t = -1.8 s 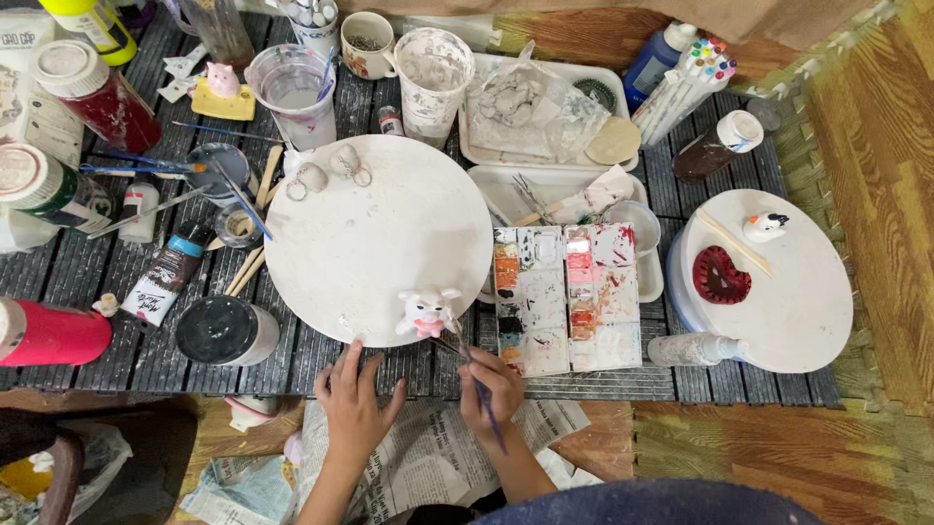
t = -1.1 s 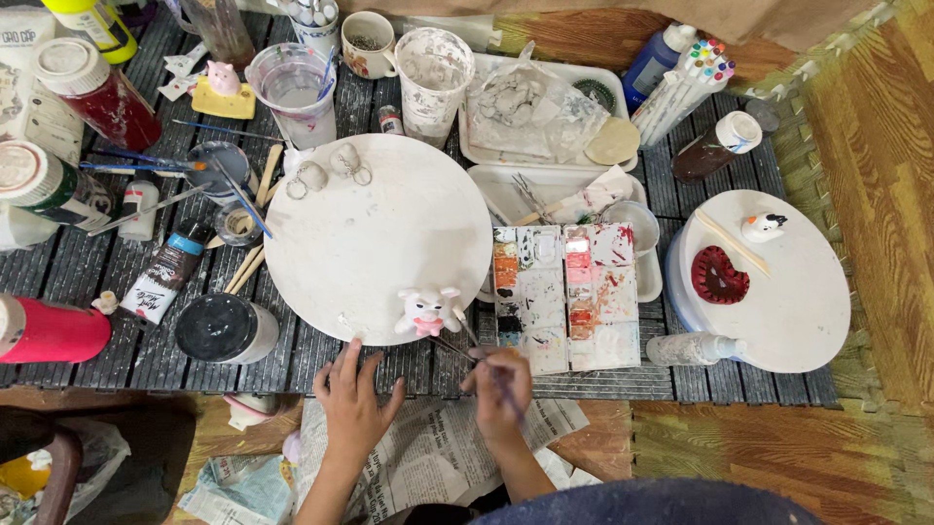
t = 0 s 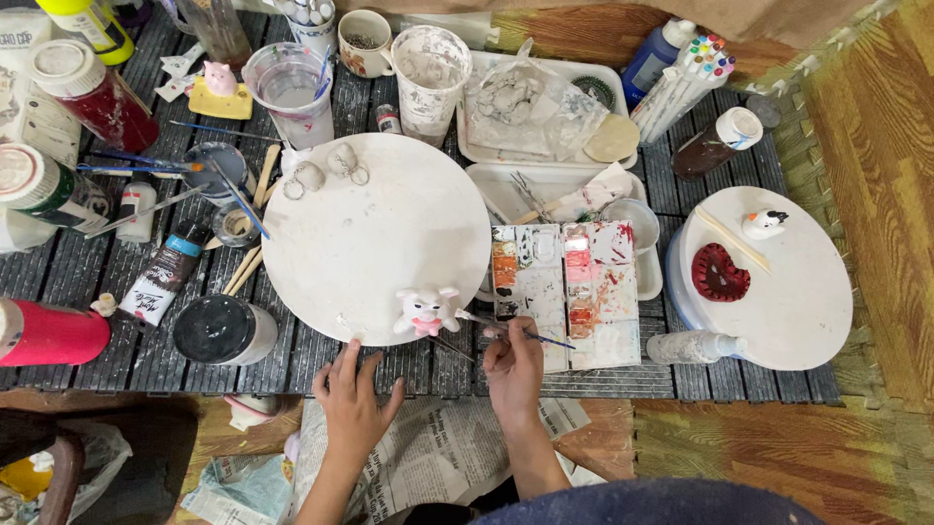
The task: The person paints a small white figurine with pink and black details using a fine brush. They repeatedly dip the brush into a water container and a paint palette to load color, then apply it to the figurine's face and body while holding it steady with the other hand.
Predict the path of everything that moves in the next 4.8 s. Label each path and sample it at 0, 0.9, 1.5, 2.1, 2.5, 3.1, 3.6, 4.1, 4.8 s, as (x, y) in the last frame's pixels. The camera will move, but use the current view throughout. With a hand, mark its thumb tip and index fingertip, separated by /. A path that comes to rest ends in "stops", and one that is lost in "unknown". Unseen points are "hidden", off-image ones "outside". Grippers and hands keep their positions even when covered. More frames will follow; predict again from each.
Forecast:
blue-handled fine paintbrush: (517, 331) (526, 327) (572, 354) (578, 361) (549, 349) (518, 334) (526, 334) stops
left hand: (399, 380)/(375, 355) (398, 379)/(375, 354) (400, 379)/(377, 353) (341, 387)/(313, 368) (365, 388)/(333, 359) (417, 379)/(393, 342) stops
right hand: (519, 324)/(512, 328) (526, 319)/(516, 320) (566, 339)/(555, 338) (579, 355)/(576, 351) (558, 350)/(554, 356) (526, 333)/(521, 337) (532, 328)/(527, 335) (535, 320)/(530, 326) (528, 325)/(523, 326)

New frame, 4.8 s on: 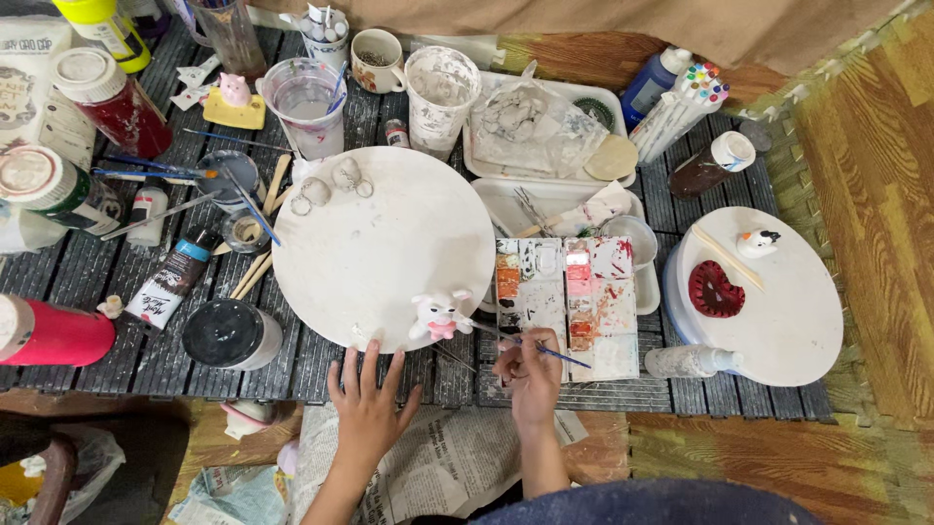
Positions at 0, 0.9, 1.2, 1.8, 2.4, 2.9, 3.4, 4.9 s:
blue-handled fine paintbrush: (527, 343) (532, 337) (535, 334) (528, 329) (534, 334) (532, 335) (528, 338) (491, 368)
right hand: (531, 339)/(526, 340) (539, 334)/(533, 333) (539, 330)/(532, 330) (534, 327)/(526, 327) (540, 330)/(534, 329) (542, 329)/(531, 328) (532, 334)/(525, 333) (465, 364)/(478, 359)

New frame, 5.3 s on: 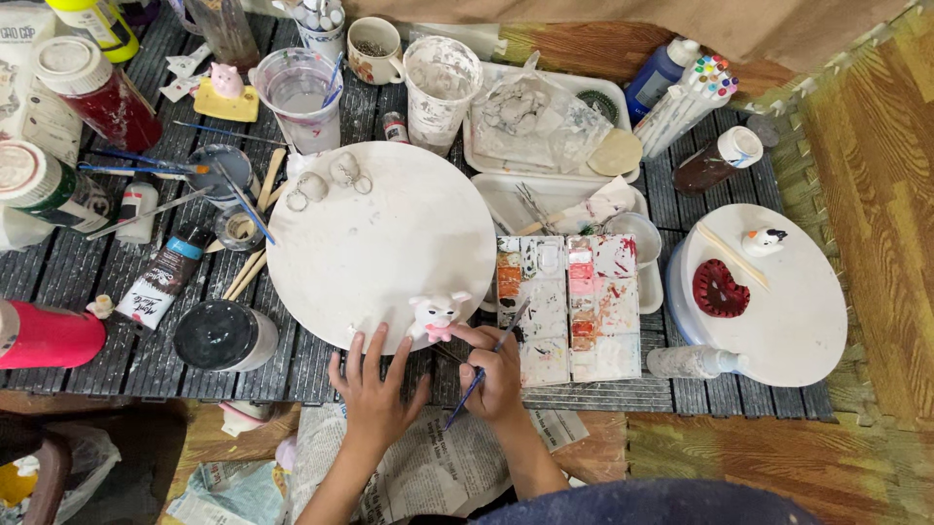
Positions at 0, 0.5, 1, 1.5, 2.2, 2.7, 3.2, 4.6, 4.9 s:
blue-handled fine paintbrush: (486, 365) (495, 363) (489, 363) (532, 374) (498, 354) (555, 386) (585, 400) (599, 382) (591, 370)
left hand: (424, 377)/(407, 340) (423, 377)/(408, 340) (424, 377)/(409, 341) (423, 377)/(406, 340) (422, 375)/(405, 339) (423, 375)/(406, 340) (420, 423)/(410, 390) (398, 404)/(400, 376) (364, 383)/(362, 364)
right hand: (460, 361)/(472, 356) (472, 357)/(481, 354) (466, 359)/(477, 353) (499, 376)/(515, 372) (458, 355)/(474, 354) (522, 388)/(535, 380) (577, 393)/(565, 394) (595, 371)/(594, 364) (599, 372)/(599, 367)

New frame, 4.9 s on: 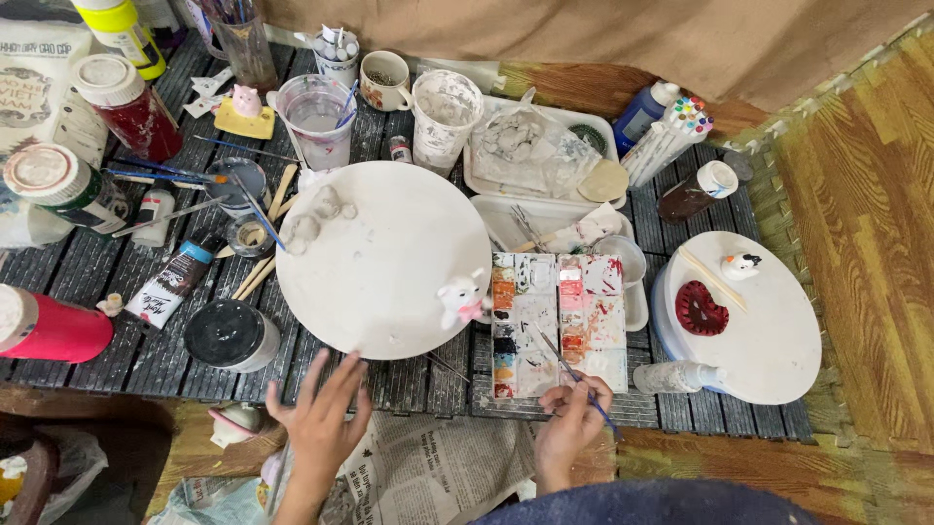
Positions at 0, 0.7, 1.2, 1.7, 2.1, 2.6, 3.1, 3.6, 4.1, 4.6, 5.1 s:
blue-handled fine paintbrush: (578, 382) (566, 381) (516, 394) (494, 364) (491, 363) (494, 366) (499, 372) (551, 383) (553, 373) (484, 320) (545, 326)
left hand: (361, 385)/(360, 365) (363, 391)/(333, 355) (397, 400)/(380, 363) (411, 407)/(394, 364) (411, 407)/(394, 364) (411, 407)/(396, 363) (411, 407)/(396, 364) (396, 401)/(357, 363) (383, 402)/(350, 359) (377, 397)/(358, 357) (366, 392)/(338, 356)
right hand: (585, 383)/(585, 379) (579, 386)/(581, 385) (512, 390)/(518, 387) (486, 355)/(492, 356) (482, 354)/(488, 352) (484, 358)/(489, 357) (490, 367)/(496, 364) (557, 379)/(558, 382) (570, 378)/(563, 374) (509, 324)/(493, 320) (565, 330)/(551, 324)

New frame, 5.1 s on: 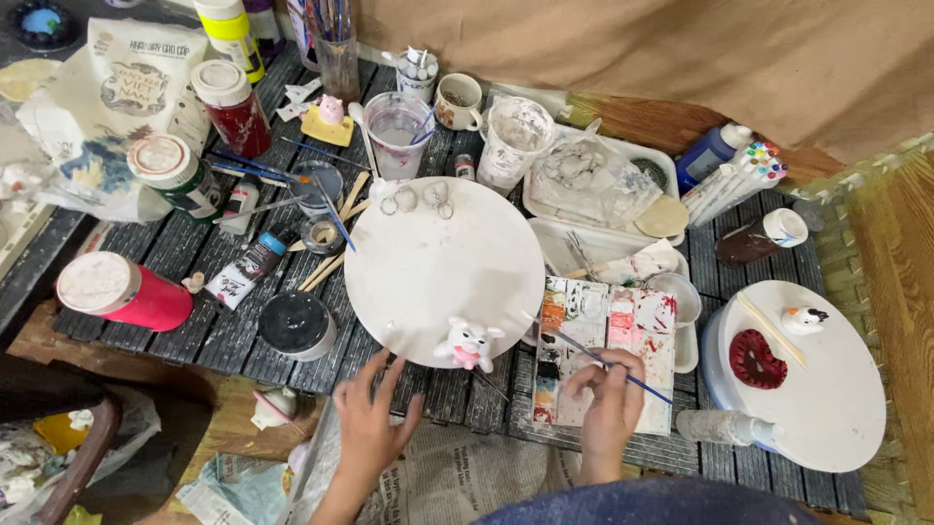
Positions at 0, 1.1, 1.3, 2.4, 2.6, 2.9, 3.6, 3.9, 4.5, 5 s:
blue-handled fine paintbrush: (600, 359) (563, 317) (586, 309) (589, 296) (587, 298) (598, 304) (590, 315) (623, 319) (601, 309) (599, 299)
left hand: (415, 399)/(396, 360) (441, 415)/(436, 373) (441, 417)/(437, 375) (442, 416)/(438, 376) (443, 420)/(438, 375) (446, 419)/(437, 374) (447, 422)/(438, 376) (450, 424)/(439, 376) (449, 419)/(436, 373) (443, 414)/(433, 373)
right hand: (621, 366)/(605, 358) (589, 310)/(572, 315) (622, 302)/(603, 306) (619, 282)/(596, 289) (617, 289)/(598, 294) (630, 295)/(609, 299) (631, 307)/(610, 311) (659, 314)/(643, 315) (617, 295)/(609, 297) (622, 286)/(614, 290)

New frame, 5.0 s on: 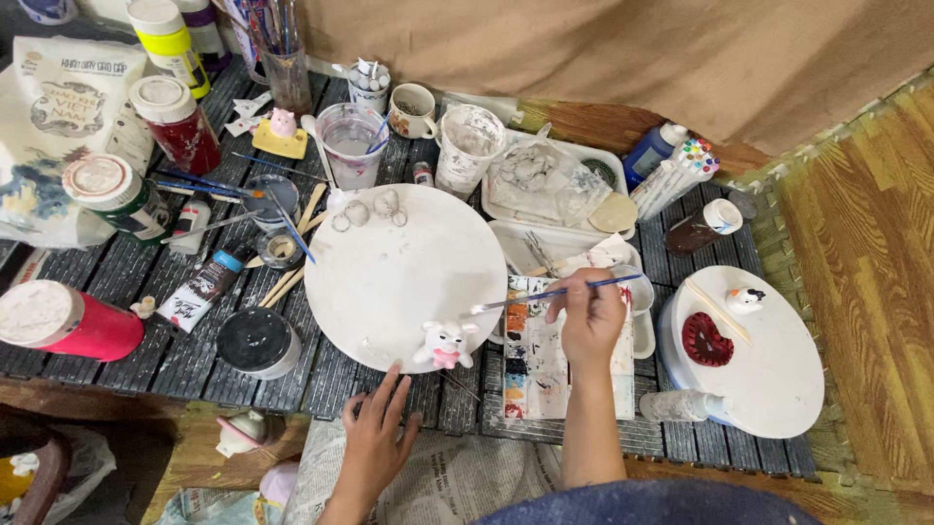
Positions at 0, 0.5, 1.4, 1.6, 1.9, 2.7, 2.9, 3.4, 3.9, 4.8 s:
blue-handled fine paintbrush: (558, 293) (483, 294) (494, 299) (492, 298) (516, 296) (448, 274) (433, 264) (432, 252) (494, 266) (520, 272)
right hand: (578, 279)/(571, 284) (495, 279)/(494, 284) (513, 283)/(503, 291) (508, 282)/(500, 292) (536, 280)/(521, 290) (451, 251)/(449, 266) (429, 241)/(432, 253) (422, 219)/(429, 236) (504, 235)/(497, 258) (535, 243)/(522, 264)

